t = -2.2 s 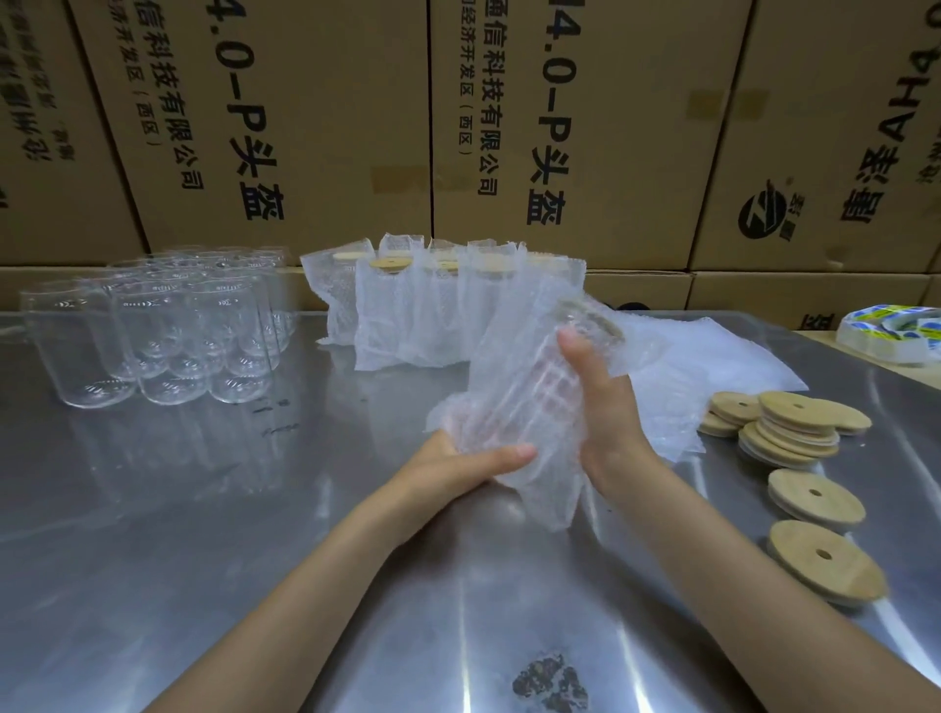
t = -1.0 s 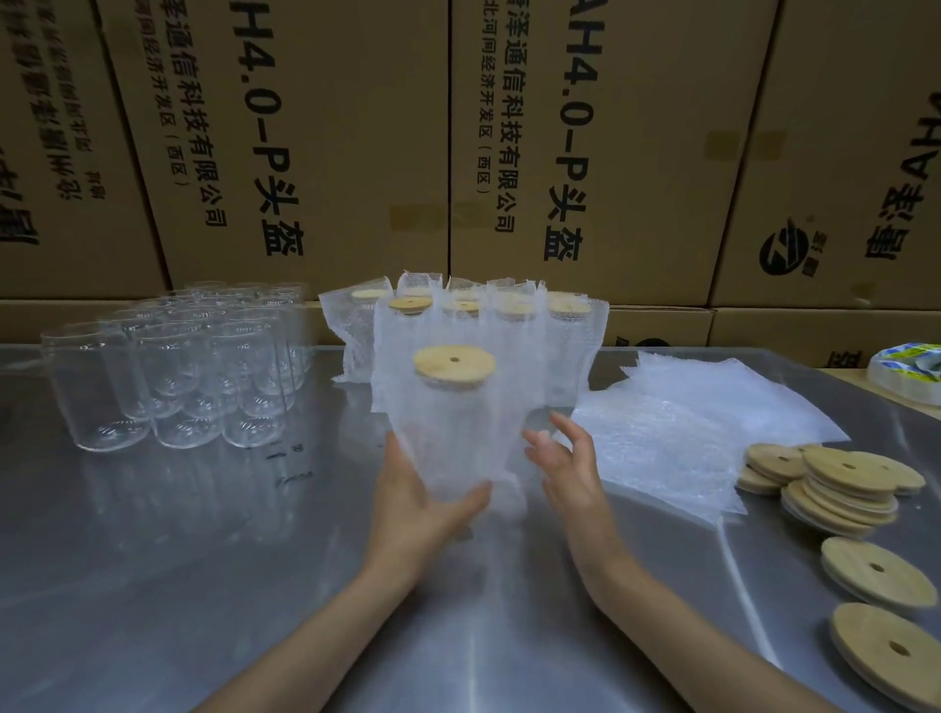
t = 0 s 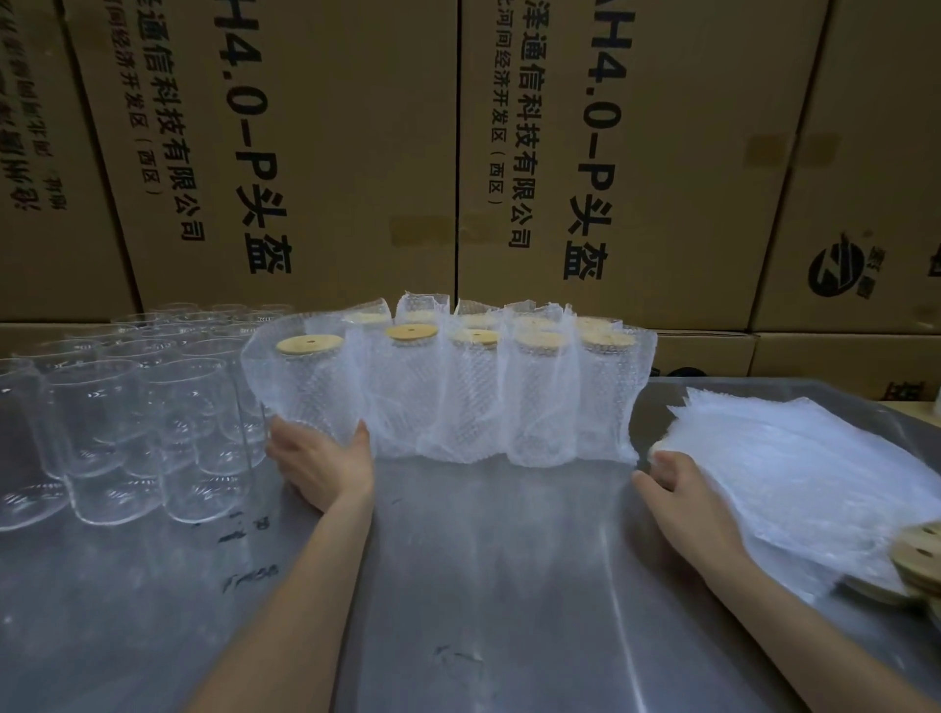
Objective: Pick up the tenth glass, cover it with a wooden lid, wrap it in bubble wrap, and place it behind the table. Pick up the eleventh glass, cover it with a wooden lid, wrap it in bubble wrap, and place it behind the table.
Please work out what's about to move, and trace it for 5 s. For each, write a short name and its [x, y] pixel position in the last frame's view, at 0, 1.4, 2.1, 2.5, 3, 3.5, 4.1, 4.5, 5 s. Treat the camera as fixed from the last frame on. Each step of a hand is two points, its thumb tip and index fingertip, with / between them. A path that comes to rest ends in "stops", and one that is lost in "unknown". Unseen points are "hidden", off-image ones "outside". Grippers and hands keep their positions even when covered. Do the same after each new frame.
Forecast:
bubble-wrapped glass with wooden lid: [313, 394] [343, 392] [341, 400] stops
clear drinking glass: [193, 445] [193, 445] [193, 445] [218, 431] [476, 533] [591, 579] [580, 566] stops
left hand: [363, 421]/[279, 420] [378, 457]/[295, 421] [278, 444]/[259, 344] [201, 460]/[232, 407] [492, 577]/[526, 491] [651, 673]/[519, 483] [615, 684]/[545, 549] stops
right hand: [636, 472]/[651, 451] [618, 480]/[650, 443] [635, 606]/[617, 602] [636, 602]/[619, 600] [542, 698]/[582, 520] [569, 657]/[606, 527] [812, 642]/[851, 580] [794, 651]/[855, 616] [767, 683]/[840, 633]

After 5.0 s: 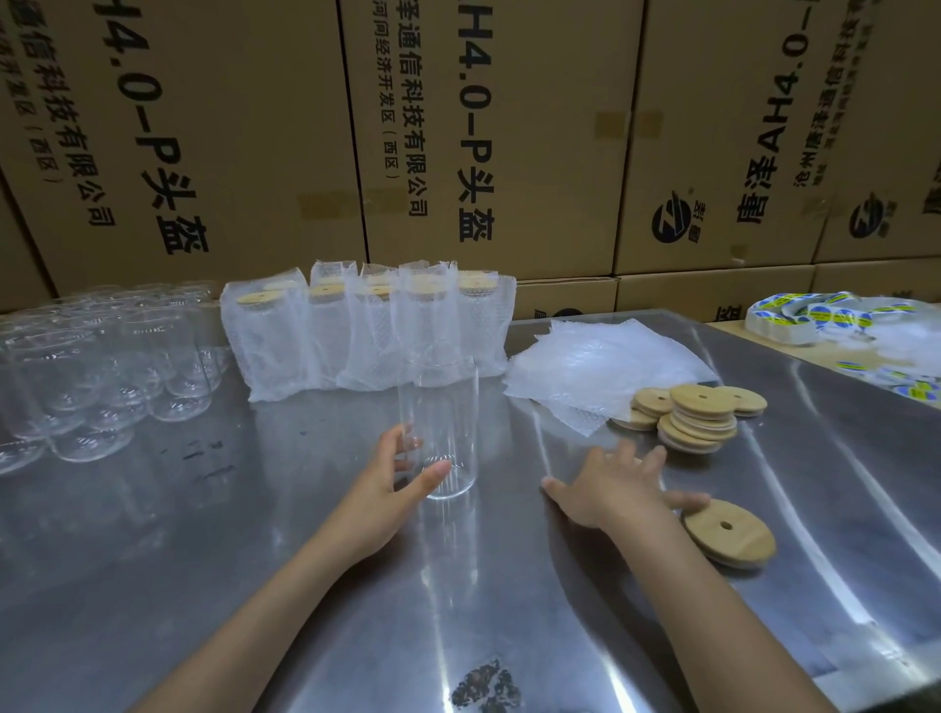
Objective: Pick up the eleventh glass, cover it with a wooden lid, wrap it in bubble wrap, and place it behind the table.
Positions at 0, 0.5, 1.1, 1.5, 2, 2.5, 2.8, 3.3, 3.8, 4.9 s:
round wooden lid: hidden hidden [572, 457] [511, 356] [433, 349] stops
bubble wrap bag: [585, 373] [585, 373] [585, 373] [585, 373] [585, 373] [585, 373] [585, 373] [573, 370] [576, 361] [398, 374]
round wooden lid: [728, 529] [673, 455] [720, 484] stops
left hand: [444, 464]/[416, 416] [443, 462]/[415, 416] [443, 463]/[417, 415] [448, 457]/[418, 417] [444, 461]/[420, 418] [448, 457]/[420, 418] [446, 457]/[419, 418] [443, 461]/[419, 418] [445, 462]/[419, 418] [314, 402]/[322, 385]
right hand: [548, 471]/[600, 444] [535, 444]/[571, 433] [551, 459]/[578, 447] [482, 345]/[491, 330] [406, 348]/[401, 340] [407, 372]/[408, 343] [430, 357]/[415, 326] [570, 410]/[578, 384] [588, 375]/[585, 386] [446, 372]/[444, 335]

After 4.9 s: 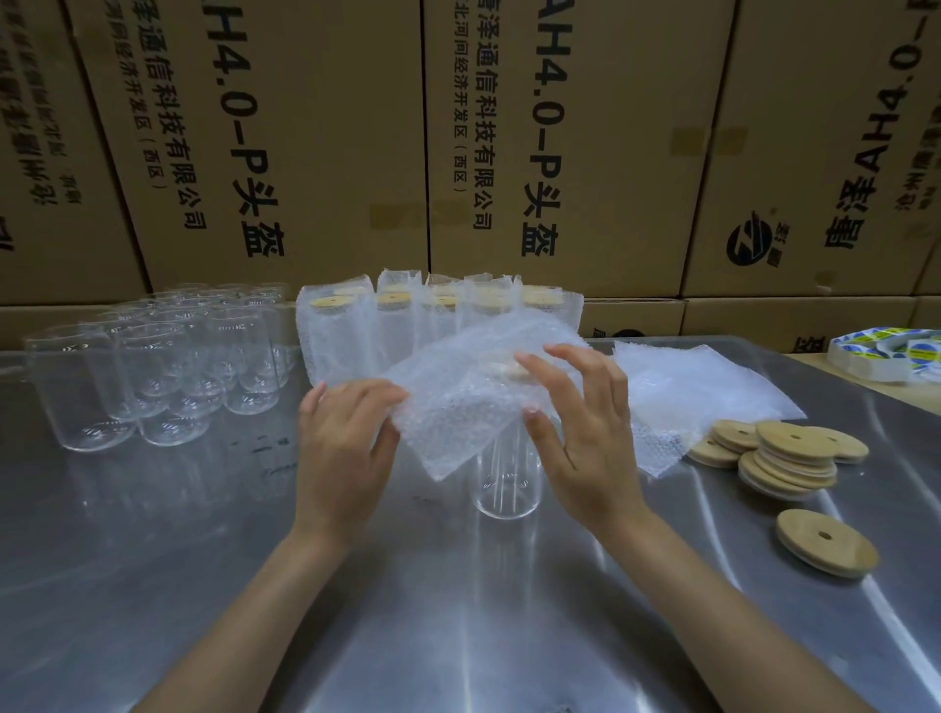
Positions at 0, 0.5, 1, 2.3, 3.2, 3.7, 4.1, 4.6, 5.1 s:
clear drinking glass: [509, 451] [506, 448] [528, 434] [491, 442] [470, 462] [469, 462] [442, 413] [496, 426] [517, 449]
round wooden lid: [512, 366] [510, 365] [573, 374] [558, 436] [545, 457] [540, 460] [498, 369] [559, 378] [566, 379]
bubble wrap bag: [473, 388] [369, 393] [405, 443] [391, 413] [449, 463] [459, 463] [432, 420] [487, 438] [513, 460]
left hand: [388, 410]/[395, 393] [347, 412]/[331, 427] [430, 475]/[421, 462] [448, 416]/[460, 419] [406, 406]/[416, 431] [438, 426]/[436, 415] [391, 394]/[420, 388] [482, 425]/[448, 415] [523, 486]/[488, 412]
right hand: [526, 390]/[522, 352] [485, 435]/[526, 355] [525, 398]/[591, 374] [521, 406]/[533, 420] [542, 401]/[517, 424] [506, 414]/[485, 422] [584, 376]/[560, 383] [506, 400]/[465, 406] [519, 386]/[517, 374]

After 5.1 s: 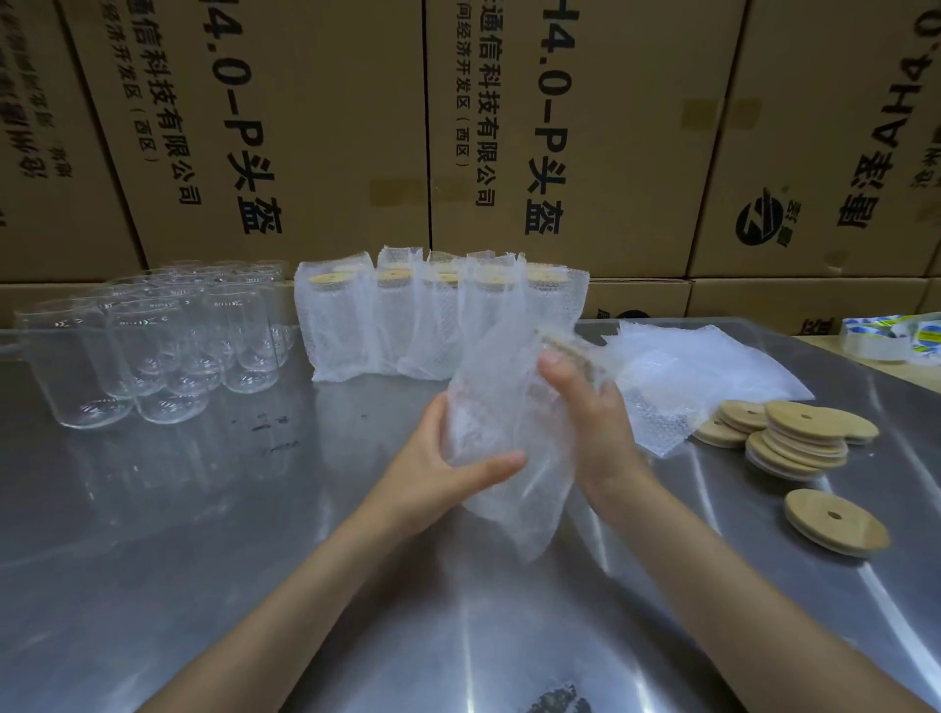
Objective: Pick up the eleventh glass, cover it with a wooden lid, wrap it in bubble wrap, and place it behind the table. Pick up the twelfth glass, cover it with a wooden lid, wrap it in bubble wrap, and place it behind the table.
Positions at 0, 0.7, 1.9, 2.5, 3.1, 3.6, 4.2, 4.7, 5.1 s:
clear drinking glass: [522, 426] [508, 429] [331, 346] stops
round wooden lid: [573, 354] [536, 357] [322, 295] stops
bubble wrap bag: [518, 437] [503, 439] [334, 348] stops
clear drinking glass: [159, 362] [159, 362] [159, 362] [159, 362] [159, 362] [159, 362] [193, 372] [425, 428] [524, 432]
left hand: [528, 464]/[492, 389] [550, 494]/[427, 354] [369, 361]/[303, 350] [366, 357]/[306, 339] [344, 367]/[273, 367] [230, 363]/[182, 302] [206, 388]/[227, 369] [441, 434]/[458, 410] [535, 456]/[552, 406]
right hand: [525, 362]/[522, 351] [489, 400]/[520, 349] [521, 423]/[533, 422] [520, 424]/[530, 418] [522, 425]/[530, 422] [527, 436]/[531, 428] [537, 433]/[535, 433] [477, 490]/[495, 428] [507, 458]/[520, 395]

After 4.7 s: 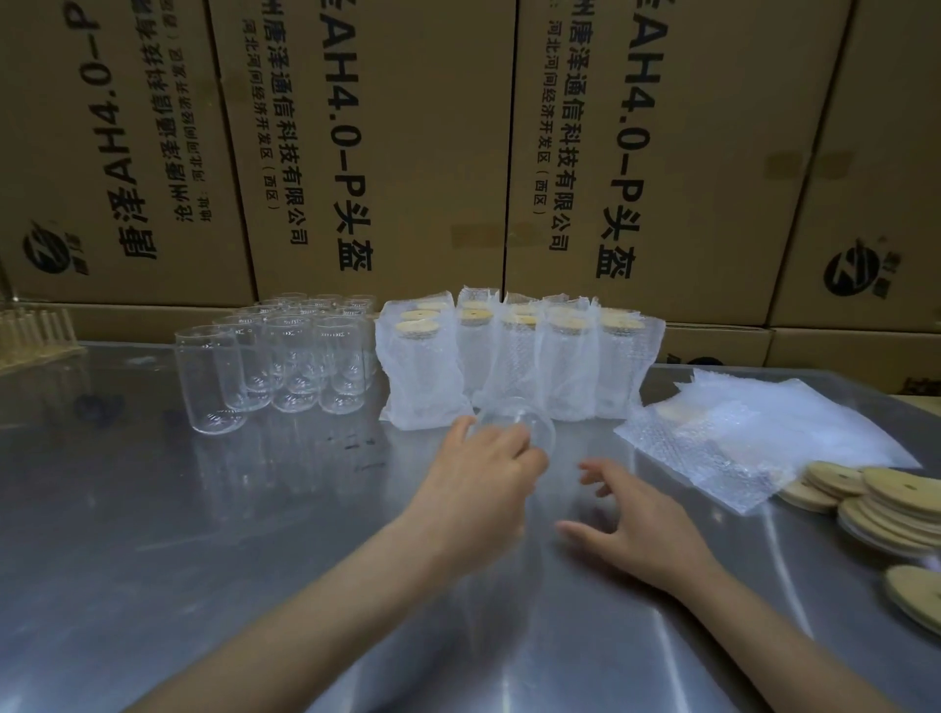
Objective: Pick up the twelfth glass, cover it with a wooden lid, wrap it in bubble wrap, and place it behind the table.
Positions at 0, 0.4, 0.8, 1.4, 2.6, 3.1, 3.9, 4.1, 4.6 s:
clear drinking glass: [510, 463] [604, 476] [603, 471] [598, 474] [599, 474] [611, 476] stops
round wooden lid: [906, 490] [906, 490] [906, 490] [906, 490] [797, 399] [621, 384] [610, 402] stops
left hand: [527, 470]/[542, 449] [615, 500]/[635, 453] [620, 517]/[560, 428] [610, 525]/[560, 452] [605, 525]/[562, 449] [618, 526]/[575, 457] stops
right hand: [554, 528]/[571, 468] [587, 499]/[598, 440] [583, 492]/[605, 445] [766, 460]/[788, 436] [779, 407]/[804, 387] [605, 404]/[610, 373] [589, 426]/[592, 397] [596, 428]/[593, 393] [688, 492]/[701, 477]

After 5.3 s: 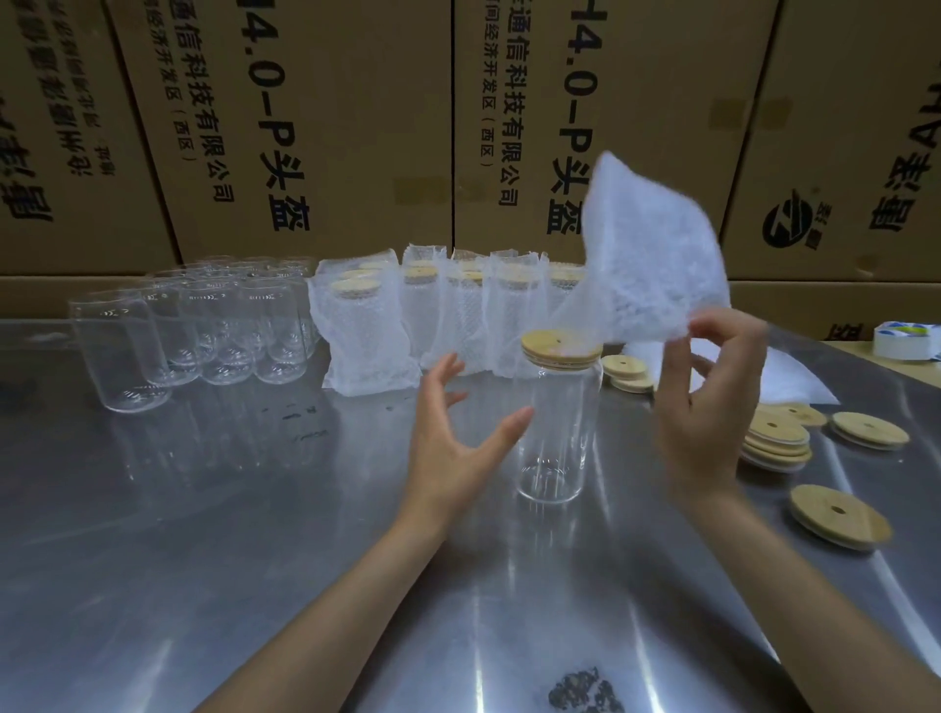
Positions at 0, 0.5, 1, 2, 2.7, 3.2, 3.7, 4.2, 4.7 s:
clear drinking glass: [556, 431] [556, 431] [556, 431] [573, 412] [535, 419] [558, 388] [541, 418] stops
round wooden lid: [562, 345] [562, 345] [562, 345] [631, 355] [602, 361] [631, 375] [615, 406] [603, 408] [608, 416]
bubble wrap bag: [647, 262] [514, 384] [492, 401] [462, 425] [470, 404] [380, 416] [409, 474] [428, 460] [441, 405]
left hand: [531, 411]/[458, 348] [448, 400]/[424, 325] [405, 399]/[412, 396] [448, 406]/[442, 429] [442, 393]/[443, 402] [464, 395]/[447, 427] [450, 414]/[450, 453] [460, 388]/[445, 429] [557, 456]/[530, 381]
right hand: [681, 327]/[689, 317] [615, 359]/[609, 348] [571, 376]/[601, 330] [575, 377]/[639, 350] [572, 384]/[563, 354] [621, 359]/[589, 358] [592, 379]/[587, 381] [571, 392]/[565, 386] [593, 379]/[589, 379]

